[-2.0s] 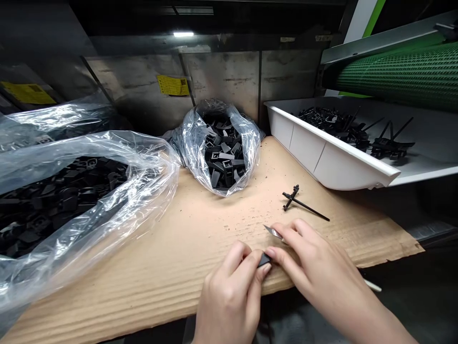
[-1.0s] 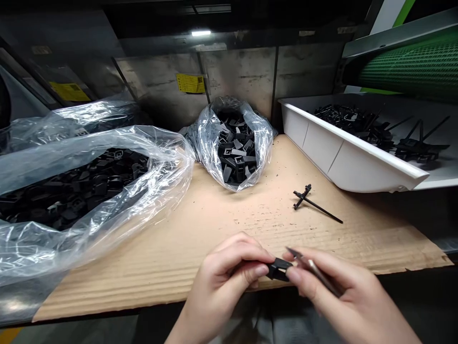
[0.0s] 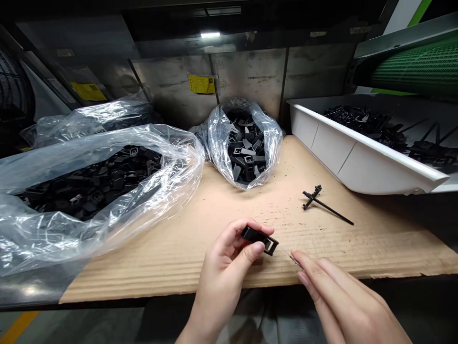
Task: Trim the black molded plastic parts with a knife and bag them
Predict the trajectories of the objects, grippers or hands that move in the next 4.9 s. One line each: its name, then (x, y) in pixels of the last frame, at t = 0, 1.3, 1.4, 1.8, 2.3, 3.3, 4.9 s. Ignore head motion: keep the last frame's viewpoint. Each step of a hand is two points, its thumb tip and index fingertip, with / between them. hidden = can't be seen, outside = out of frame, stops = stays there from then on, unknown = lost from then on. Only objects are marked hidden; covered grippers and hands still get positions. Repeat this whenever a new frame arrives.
utility knife with white handle: (298, 263) (302, 246) (305, 251) (286, 269) (284, 265) (279, 259) outside
black molded plastic clip: (260, 240) (274, 258) (273, 258) (266, 258) (267, 258) (265, 268) hidden
left hand: (261, 239)/(264, 231) (270, 255)/(286, 266) (267, 250)/(283, 266) (262, 245)/(270, 271) (263, 248)/(274, 265) (264, 250)/(271, 283) (266, 241)/(269, 230)
right hand: (306, 283)/(289, 258) (309, 255)/(295, 251) (314, 259)/(298, 253) (294, 280)/(278, 276) (294, 279)/(280, 273) (283, 257)/(296, 290) (411, 180)/(391, 178)

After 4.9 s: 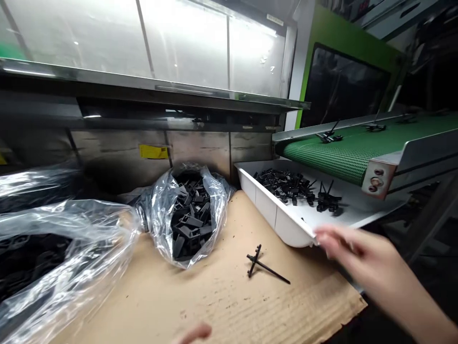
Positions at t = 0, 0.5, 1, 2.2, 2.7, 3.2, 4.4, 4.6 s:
utility knife with white handle: (346, 246) (279, 170) (308, 256) (292, 284) (262, 330) hidden outside outside
black plastic sprue runner: hidden hidden (251, 276) (263, 275) (260, 288) stops
black molded plastic clip: hidden hidden (241, 318) outside outside outside outside outside
black molded plastic clip: hidden hidden (211, 307) (187, 339) (189, 330) stops
right hand: (307, 244)/(300, 240) (270, 173)/(271, 171) (268, 261)/(272, 267) (280, 278)/(282, 284) outside/(254, 326) unknown

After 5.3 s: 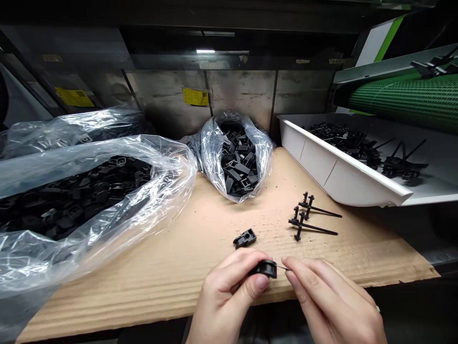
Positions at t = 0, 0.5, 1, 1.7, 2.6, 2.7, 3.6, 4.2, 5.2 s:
utility knife with white handle: (286, 269) (283, 281) (316, 304) (291, 284) (308, 274) (306, 281) (284, 275) (298, 274) (340, 245)
black molded plastic clip: (266, 269) (267, 274) (271, 284) (273, 280) (274, 274) (274, 271) (272, 259) (273, 260) (124, 213)
left hand: (267, 273)/(280, 268) (266, 277)/(279, 273) (270, 285)/(286, 279) (275, 285)/(290, 291) (276, 285)/(281, 267) (274, 280)/(280, 261) (269, 272)/(280, 252) (269, 270)/(278, 250) (132, 221)/(132, 204)
right hand: (292, 278)/(282, 268) (290, 287)/(279, 304) (305, 313)/(285, 304) (297, 294)/(286, 290) (311, 288)/(298, 277) (308, 296)/(294, 282) (285, 287)/(273, 275) (298, 284)/(287, 273) unknown

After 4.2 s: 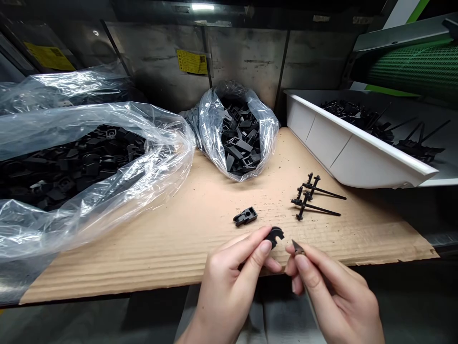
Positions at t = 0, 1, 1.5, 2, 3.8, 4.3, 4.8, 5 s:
utility knife with white handle: (299, 250) (342, 224) (359, 214) (303, 260) hidden (315, 237) (301, 254) (332, 270)
black molded plastic clip: (273, 236) (110, 182) hidden hidden hidden hidden hidden hidden
black molded plastic clip: (245, 217) (245, 217) (250, 219) (272, 238) (269, 237) (285, 259) (279, 248) (270, 239)
left hand: (269, 245)/(280, 227) (120, 192)/(120, 174) (249, 226)/(257, 215) (272, 243)/(278, 227) (273, 244)/(275, 229) (287, 263)/(299, 246) (283, 259)/(291, 241) (275, 247)/(275, 235)

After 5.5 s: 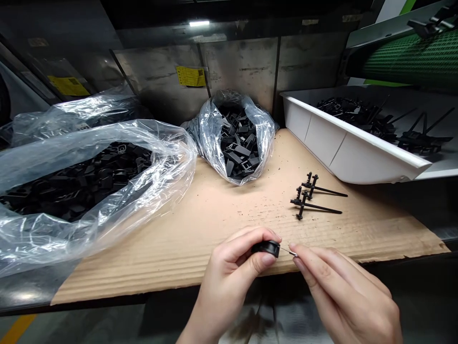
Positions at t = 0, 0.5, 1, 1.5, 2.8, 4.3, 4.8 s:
utility knife with white handle: (293, 253) (292, 259) (294, 314) (298, 262) (302, 267) outside (407, 76)
black molded plastic clip: (266, 248) (271, 252) (275, 256) (271, 250) (282, 264) hidden hidden
left hand: (273, 249)/(280, 245) (278, 255)/(288, 251) (279, 259)/(290, 253) (279, 253)/(288, 248) (269, 264)/(292, 262) unknown
right hand: (305, 269)/(289, 254) (297, 270)/(283, 274) (291, 299)/(292, 336) (307, 275)/(291, 254) (312, 273)/(305, 292) outside unknown

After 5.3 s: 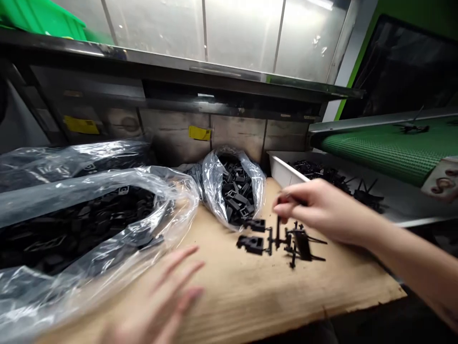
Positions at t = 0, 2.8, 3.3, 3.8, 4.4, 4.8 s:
utility knife with white handle: (290, 201) hidden hidden (324, 341) (306, 281) (309, 306)
black molded plastic clip: (250, 245) hidden hidden (276, 304) (287, 312) (286, 305)
black molded plastic clip: (254, 226) hidden hidden (240, 258) stops
flat black plastic lever: (303, 245) hidden hidden (281, 262) stops

